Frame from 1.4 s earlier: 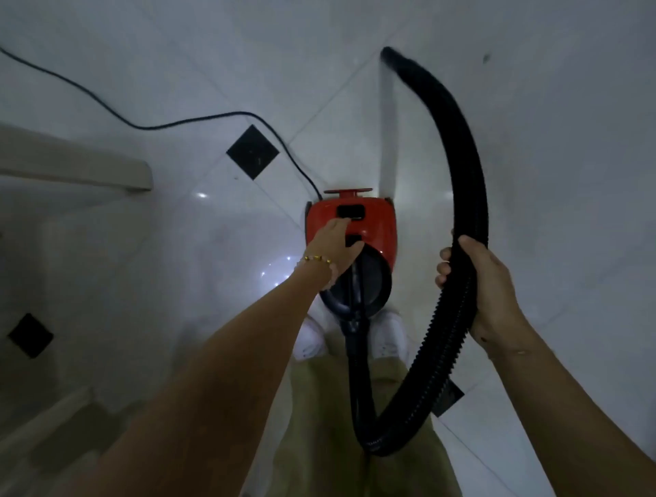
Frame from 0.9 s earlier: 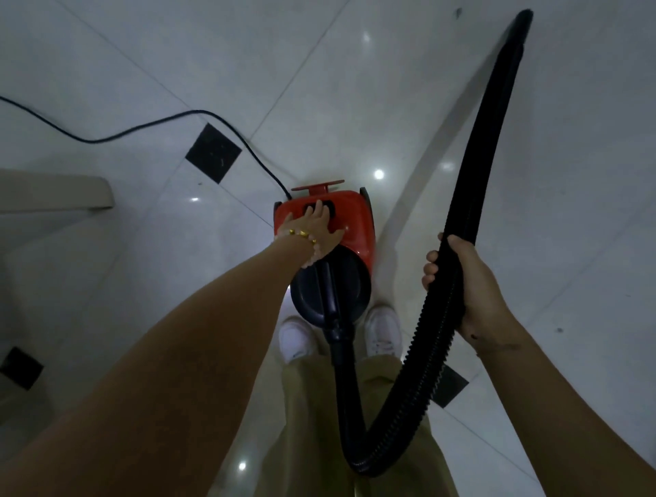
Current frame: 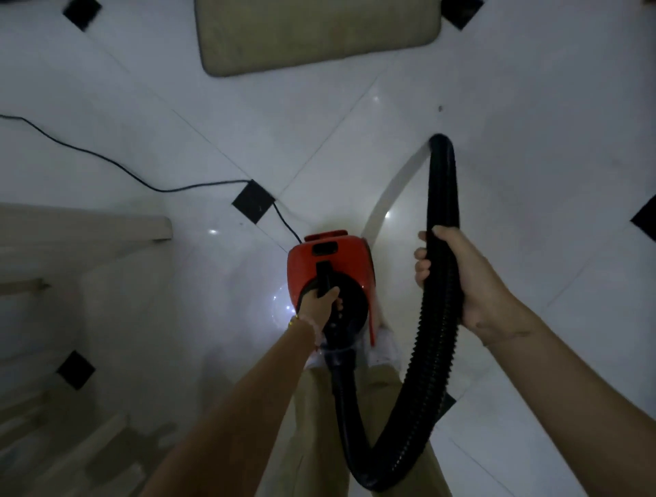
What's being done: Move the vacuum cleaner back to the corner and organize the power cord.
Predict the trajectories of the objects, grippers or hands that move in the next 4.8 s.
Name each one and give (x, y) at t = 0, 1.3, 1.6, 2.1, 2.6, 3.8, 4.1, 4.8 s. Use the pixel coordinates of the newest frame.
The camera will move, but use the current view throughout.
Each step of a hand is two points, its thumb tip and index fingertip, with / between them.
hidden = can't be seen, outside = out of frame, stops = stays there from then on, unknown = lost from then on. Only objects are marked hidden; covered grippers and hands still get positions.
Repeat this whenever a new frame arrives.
red and black vacuum cleaner: (331, 292) hidden hidden hidden hidden hidden hidden outside
black ribbed vacuum hose: (443, 297) hidden hidden hidden hidden hidden outside outside

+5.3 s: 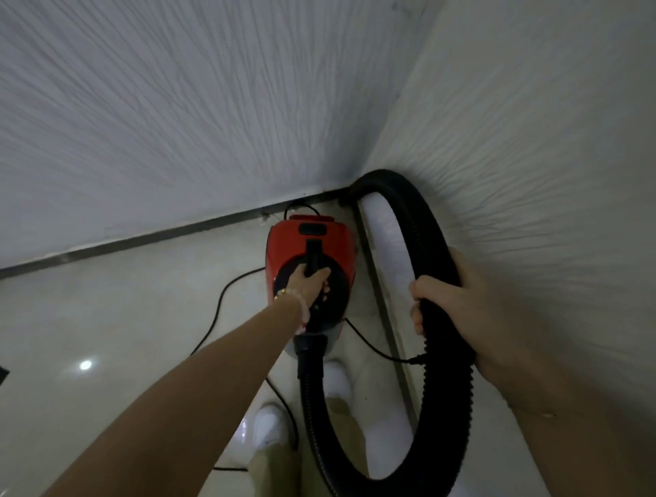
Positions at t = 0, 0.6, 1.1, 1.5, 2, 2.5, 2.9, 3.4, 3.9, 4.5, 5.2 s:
red and black vacuum cleaner: (311, 277) (335, 242) (331, 251) (316, 269) (317, 266) (321, 261) (325, 261) (318, 265) (320, 272) (322, 261) (322, 261)
black ribbed vacuum hose: (445, 328) (450, 303) (446, 292) (462, 228) (471, 408) stops
black power cord: (218, 307) (218, 307) (218, 307) (218, 307) (218, 307) (187, 377) (196, 380) (225, 396) (162, 417) hidden outside
left hand: (326, 268)/(323, 271) (350, 256)/(343, 251) (344, 270)/(340, 264) (297, 320)/(305, 319) (271, 351)/(262, 345) (278, 359)/(266, 351) (283, 357)/(286, 361) (246, 375)/(252, 361) (207, 382)/(213, 377) (144, 409)/(166, 396) outside
right hand: (403, 281)/(404, 258) (407, 264)/(413, 230) (404, 276)/(412, 248) (416, 285)/(415, 245) (328, 271)/(339, 254) (332, 248)/(343, 241) (336, 243)/(348, 234) (330, 238)/(331, 250) (331, 271)/(338, 260) (179, 405)/(179, 373) (351, 264)/(341, 282)

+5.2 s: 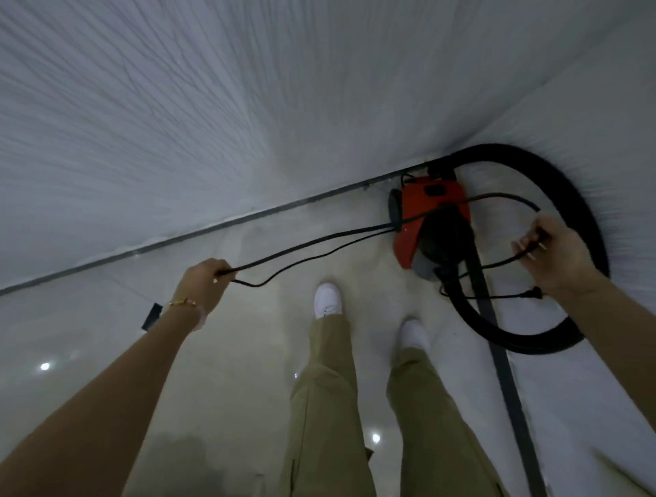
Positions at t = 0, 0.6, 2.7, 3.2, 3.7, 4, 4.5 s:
red and black vacuum cleaner: (433, 223) (435, 220) (435, 237) (420, 219) (434, 220) stops
black ribbed vacuum hose: (588, 236) (588, 236) (508, 151) (483, 156) (500, 156) (586, 227) (586, 227)
black power cord: (318, 241) (356, 171) (247, 253) (264, 240) (288, 226) (341, 218) (509, 123)
left hand: (231, 269)/(231, 277) (326, 197)/(327, 215) (146, 256)/(136, 269) (186, 247)/(177, 264) (230, 240)/(225, 253) (313, 228)/(304, 240) (424, 40)/(402, 81)
right hand: (532, 217)/(535, 228) (455, 225)/(448, 229) (448, 226)/(446, 232) (431, 216)/(427, 218) (448, 222)/(453, 216) (421, 226)/(426, 186) (329, 261)/(322, 218)

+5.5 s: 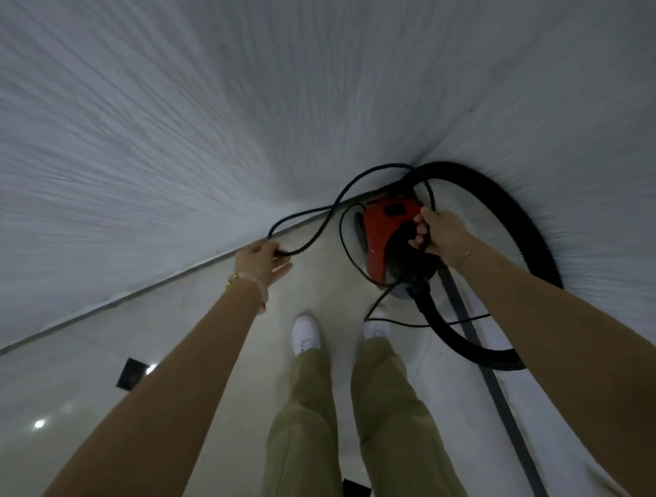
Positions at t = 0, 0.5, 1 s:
black power cord: (334, 207) (352, 203) (354, 205)
right hand: (422, 208)/(415, 223) (411, 199)/(407, 195) (411, 193)/(403, 190)

